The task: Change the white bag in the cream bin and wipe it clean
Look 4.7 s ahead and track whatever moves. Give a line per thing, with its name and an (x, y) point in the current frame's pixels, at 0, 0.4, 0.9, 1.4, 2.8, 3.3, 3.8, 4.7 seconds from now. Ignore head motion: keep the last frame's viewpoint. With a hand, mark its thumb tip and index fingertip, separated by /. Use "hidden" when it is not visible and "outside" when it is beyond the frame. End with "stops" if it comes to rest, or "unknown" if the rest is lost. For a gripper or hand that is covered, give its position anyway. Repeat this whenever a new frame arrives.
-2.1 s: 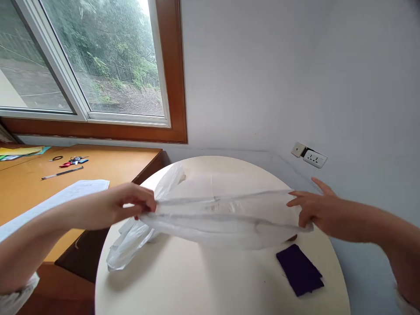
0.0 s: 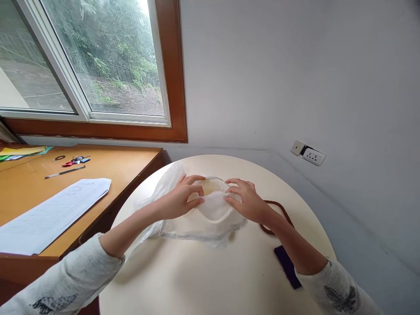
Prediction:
white plastic bin bag: (207, 217) (214, 228) (210, 229) (204, 229) (207, 244) (210, 248) (211, 237) (205, 234)
cream plastic bin: (214, 213) (214, 213) (214, 213) (210, 220) (207, 232) (208, 232) (213, 225) (212, 217)
left hand: (206, 201)/(203, 203) (197, 234)/(199, 239) (187, 204)/(186, 212) (213, 180)/(208, 187) (191, 240)/(181, 190) (206, 248)/(203, 208) (197, 251)/(201, 211) (202, 183)/(203, 180)
right hand: (226, 197)/(223, 197) (243, 223)/(245, 227) (241, 228)/(238, 228) (214, 232)/(212, 230) (237, 241)/(237, 192) (217, 257)/(221, 212) (231, 249)/(231, 206) (227, 218)/(241, 196)

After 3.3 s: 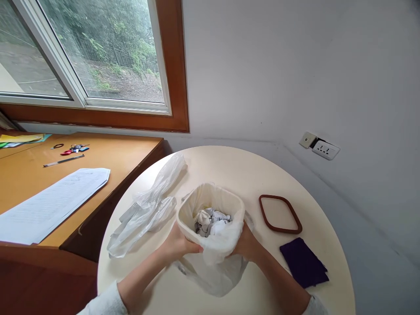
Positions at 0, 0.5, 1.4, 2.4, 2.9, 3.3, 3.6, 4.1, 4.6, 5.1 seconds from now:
white plastic bin bag: (213, 249) (213, 234) (207, 233) (208, 245) (209, 235) (209, 226) (209, 226) (209, 221) stops
cream plastic bin: (211, 232) (215, 223) (215, 215) (215, 213) (214, 208) (214, 202) stops
brown bin rim ring: (280, 214) (280, 214) (280, 214) (280, 214) (280, 214) (280, 214) (278, 212) (270, 188) (224, 151) (213, 160)
left hand: (208, 247)/(204, 203) (198, 249)/(202, 206) (204, 177)/(206, 173) (217, 232)/(190, 192) unknown
right hand: (220, 259)/(224, 208) (234, 248)/(235, 202) (231, 215)/(247, 192) (222, 226)/(228, 204) (260, 213)/(252, 209) (271, 207)/(270, 209) (266, 208)/(268, 204) (274, 196)/(269, 193) (247, 168)/(233, 168) (240, 174)/(231, 175)

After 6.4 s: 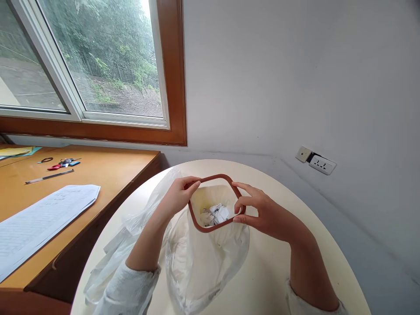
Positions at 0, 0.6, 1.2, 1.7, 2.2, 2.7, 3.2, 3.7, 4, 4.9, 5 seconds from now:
white plastic bin bag: (207, 254) (207, 254) (207, 254) (207, 254) (207, 254) (207, 254) (207, 254) (207, 254) (207, 254) (216, 242) (216, 241)
left hand: (203, 181)/(206, 183) (202, 184)/(203, 183) (201, 188)/(204, 193) (200, 187)/(203, 195) (202, 190)/(205, 193) (203, 191)/(205, 198) (202, 190)/(205, 196) (203, 187)/(204, 184) (204, 185)/(205, 181) (209, 202)/(209, 212) (211, 203)/(209, 215)
right hand: (236, 220)/(238, 218) (232, 225)/(239, 230) (234, 221)/(241, 224) (236, 215)/(230, 197) (240, 199)/(230, 190) (240, 199)/(229, 190) (241, 200)/(229, 191) (250, 207)/(234, 210) (251, 211)/(235, 203) (236, 218)/(228, 220) (235, 219)/(227, 221)

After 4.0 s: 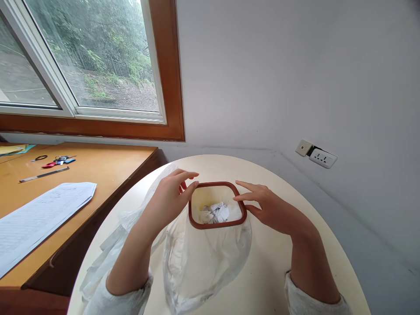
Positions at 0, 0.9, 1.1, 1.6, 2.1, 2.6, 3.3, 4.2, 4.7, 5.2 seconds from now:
white plastic bin bag: (208, 251) (212, 239) (212, 238) (211, 227) (202, 205) (199, 201) stops
cream plastic bin: (215, 226) (213, 219) (213, 218) (210, 203) (202, 186) (200, 183) stops
brown bin rim ring: (217, 205) (214, 197) (214, 197) (210, 187) (201, 171) (197, 168) stops
purple cloth: hidden hidden hidden (321, 287) (321, 287) (321, 287) (242, 272) (170, 251) stops
left hand: (199, 181)/(200, 177) (203, 198)/(205, 209) (205, 200)/(204, 211) (208, 207)/(204, 215) (192, 183)/(193, 186) (189, 181)/(192, 182) (190, 180)/(191, 182) (183, 181)/(190, 177) (192, 191)/(192, 177) (191, 190)/(190, 178)
right hand: (248, 206)/(232, 198) (232, 215)/(224, 217) (231, 215)/(223, 217) (217, 204)/(217, 205) (226, 197)/(216, 178) (286, 257)/(284, 227) (243, 280)/(241, 248) (204, 185)/(197, 179) (203, 159)/(205, 157) (202, 160)/(205, 157)

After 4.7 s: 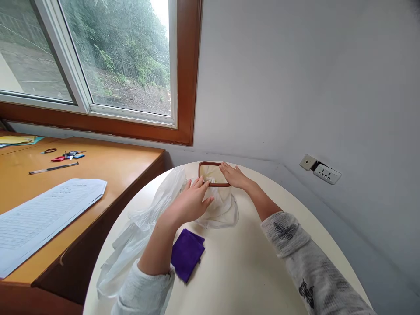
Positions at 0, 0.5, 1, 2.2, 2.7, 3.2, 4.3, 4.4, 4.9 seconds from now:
purple cloth: (188, 255) (188, 255) (188, 255) (193, 241) (195, 244) stops
left hand: (214, 197)/(211, 182) (212, 195)/(209, 183) (210, 200)/(209, 184) (207, 276)/(203, 243) outside/(231, 281) unknown
right hand: (220, 166)/(220, 163) (220, 167)/(220, 164) (203, 166)/(201, 162) (268, 266)/(262, 238) outside/(252, 281) outside/(250, 280) unknown

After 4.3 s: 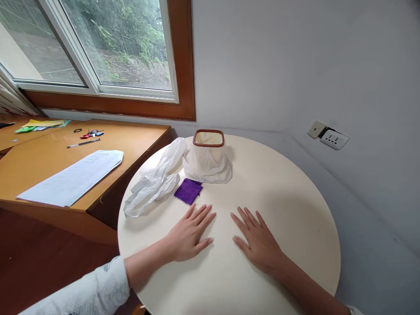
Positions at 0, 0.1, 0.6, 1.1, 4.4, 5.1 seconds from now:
white plastic bin bag: (208, 164) (208, 164) (208, 164) (208, 164) hidden (216, 171)
cream plastic bin: (209, 151) (209, 151) (209, 151) (209, 151) hidden (214, 162)
brown bin rim ring: (209, 138) (209, 138) (209, 138) (209, 138) (214, 148) (217, 144)

